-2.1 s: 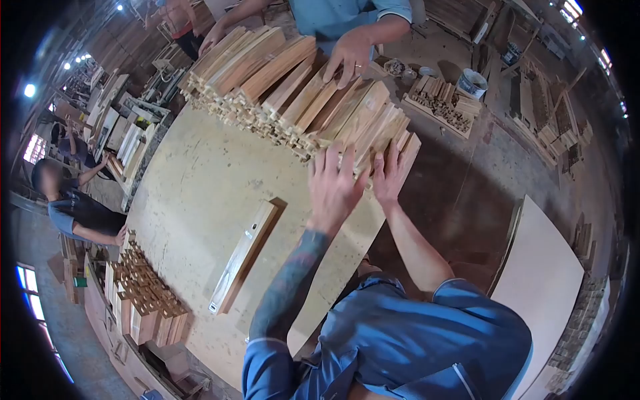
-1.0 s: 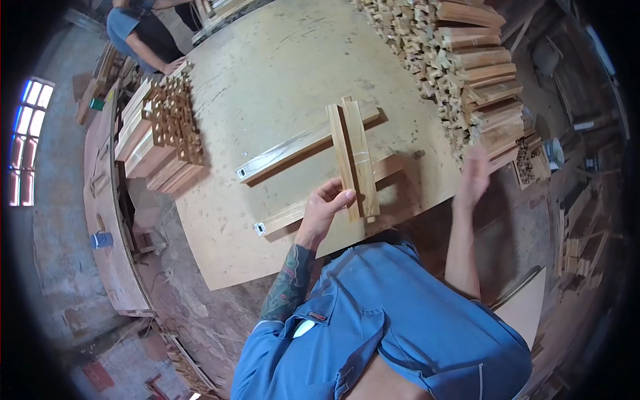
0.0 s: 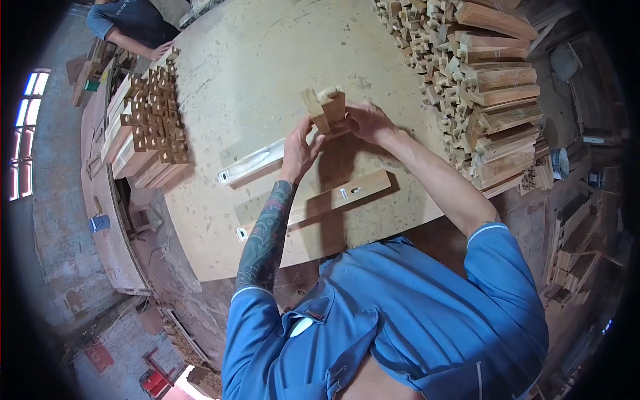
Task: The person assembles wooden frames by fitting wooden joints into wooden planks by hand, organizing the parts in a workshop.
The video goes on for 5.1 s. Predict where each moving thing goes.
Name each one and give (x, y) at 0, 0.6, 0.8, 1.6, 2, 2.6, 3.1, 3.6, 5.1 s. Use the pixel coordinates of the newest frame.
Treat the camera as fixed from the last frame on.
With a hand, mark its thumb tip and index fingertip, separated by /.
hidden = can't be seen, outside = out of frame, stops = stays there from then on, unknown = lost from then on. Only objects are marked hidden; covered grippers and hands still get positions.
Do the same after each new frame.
long mortised wooden plank: (315, 205) (315, 205) (315, 205) (315, 205) (315, 205) (315, 205) (315, 205) (302, 215) (193, 170)
pair of thin tenoned wooden slats: (326, 110) (334, 123) stops
thick tenoned wooden block: hidden hidden hidden (154, 215) (139, 231) (186, 180) (197, 181) (195, 191) (195, 191)
left hand: (323, 136)/(317, 115) (239, 151)/(218, 130) (150, 152)/(131, 141) (173, 202)/(163, 186) (158, 215)/(152, 193) (210, 201)/(193, 175) (221, 194)/(207, 174) (278, 242)/(294, 241) (131, 153)/(141, 141)
right hand: (341, 123)/(336, 106) (354, 133)/(355, 117) (365, 160)/(376, 142) (260, 213)/(262, 202) (200, 228)/(199, 208) (215, 190)/(216, 173) (223, 195)/(217, 177) (308, 228)/(300, 213) (234, 167)/(200, 140)

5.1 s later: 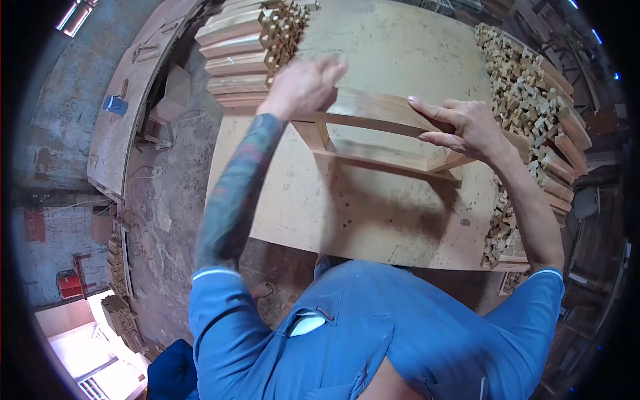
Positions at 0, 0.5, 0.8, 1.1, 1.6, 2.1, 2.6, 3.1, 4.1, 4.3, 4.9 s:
long mortised wooden plank: (390, 160) (390, 160) (390, 160) (390, 160) (390, 160) (389, 159) (418, 46) (418, 46) hidden hidden hidden
long mortised wooden plank: (400, 114) (433, 122) (439, 125) (475, 147) (471, 148) (436, 238) (431, 92) (431, 92) hidden hidden hidden
pair of thin tenoned wooden slats: (450, 158) (450, 158) (450, 158) (450, 162) (443, 159) (441, 205) (432, 82) hidden hidden hidden hidden
thick tenoned wooden block: (313, 133) (313, 133) (313, 133) (313, 133) (321, 148) (330, 164) (381, 23) hidden hidden hidden hidden
long mortised wooden plank: hidden hidden hidden hidden hidden hidden hidden hidden (314, 390) (317, 349) (354, 193)
long mortised wooden plank: hidden hidden hidden hidden hidden hidden hidden hidden (299, 390) (300, 350) (347, 206)
left hand: (341, 45)/(331, 46) (348, 65)/(330, 64) (374, 72)/(352, 54) (495, 165)/(485, 131) (494, 150)/(490, 105) (400, 255)/(380, 229) (372, 111)/(363, 93) (369, 254)/(359, 244) (315, 392)/(290, 390) (323, 355)/(294, 348) (353, 187)/(304, 188)
right hand: (425, 139)/(412, 99) (483, 108)/(480, 100) (544, 155)/(545, 144) (459, 162)/(463, 147) (464, 168)/(468, 152) (434, 258)/(434, 250) (419, 257)/(419, 251) (407, 249)/(404, 242) (350, 337)/(342, 332) (357, 327)/(349, 318) (441, 239)/(440, 226)

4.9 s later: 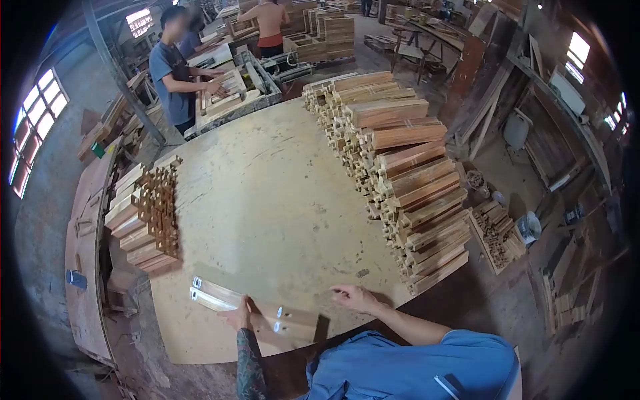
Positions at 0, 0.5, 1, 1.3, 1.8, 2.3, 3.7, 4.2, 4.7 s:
long mortised wooden plank: (256, 303) (261, 280) (259, 265) (256, 261) (262, 271) stops
long mortised wooden plank: (252, 316) (262, 297) (267, 280) (266, 280) (282, 319) stops
thick tenoned wooden block: hidden hidden hidden hidden (138, 256) (137, 256) (187, 290) (187, 267) (181, 275)
left hand: (246, 300)/(216, 315) (190, 301)/(193, 295) (189, 287)/(202, 286) (187, 283)/(198, 280) (193, 308)/(186, 301) (158, 257)/(150, 241) (188, 316)/(181, 306) (185, 311)/(181, 304) (189, 295)/(175, 270)
right hand: (333, 304)/(331, 293) (314, 282)/(328, 271) (314, 244)/(319, 242) (309, 240)/(316, 237) (332, 283)/(347, 273) (316, 294)/(328, 283) (185, 312)/(190, 295) (188, 286)/(196, 271) (194, 291)/(187, 269)

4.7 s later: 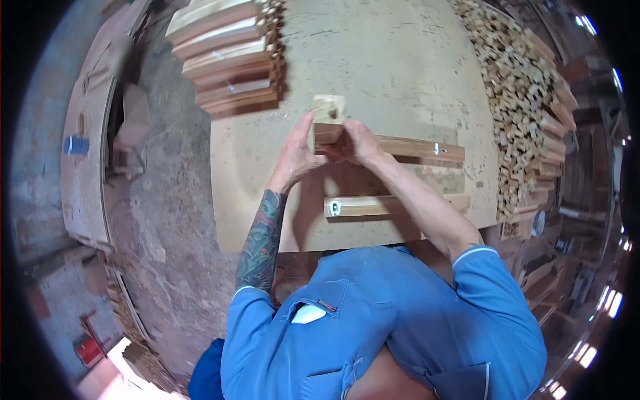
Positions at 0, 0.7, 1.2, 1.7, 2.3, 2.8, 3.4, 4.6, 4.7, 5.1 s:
long mortised wooden plank: (396, 205) (396, 205) (396, 205) (396, 205) (396, 205) (396, 205) (396, 205) (430, 101) (424, 102) (420, 101)
pair of thin tenoned wooden slats: hidden (583, 116) (570, 99) (553, 132) (495, 119) (464, 124) (462, 132) (457, 138) stops
left hand: (334, 155)/(321, 113) (318, 184)/(314, 187) (442, 198)/(438, 199) (511, 164)/(508, 155) (470, 145)/(470, 127) (447, 147)/(446, 135) (450, 154)/(441, 129) (329, 127)/(293, 93) (325, 94)/(282, 59) (368, 56)/(344, 59)
right hand: (322, 149)/(323, 115) (516, 111)/(515, 98) (571, 100)/(572, 90) (554, 126)/(538, 110) (504, 142)/(496, 117) (462, 141)/(460, 129) (457, 150)/(457, 134) (480, 140)/(478, 105) (472, 141)/(470, 108) (469, 135)/(465, 102)

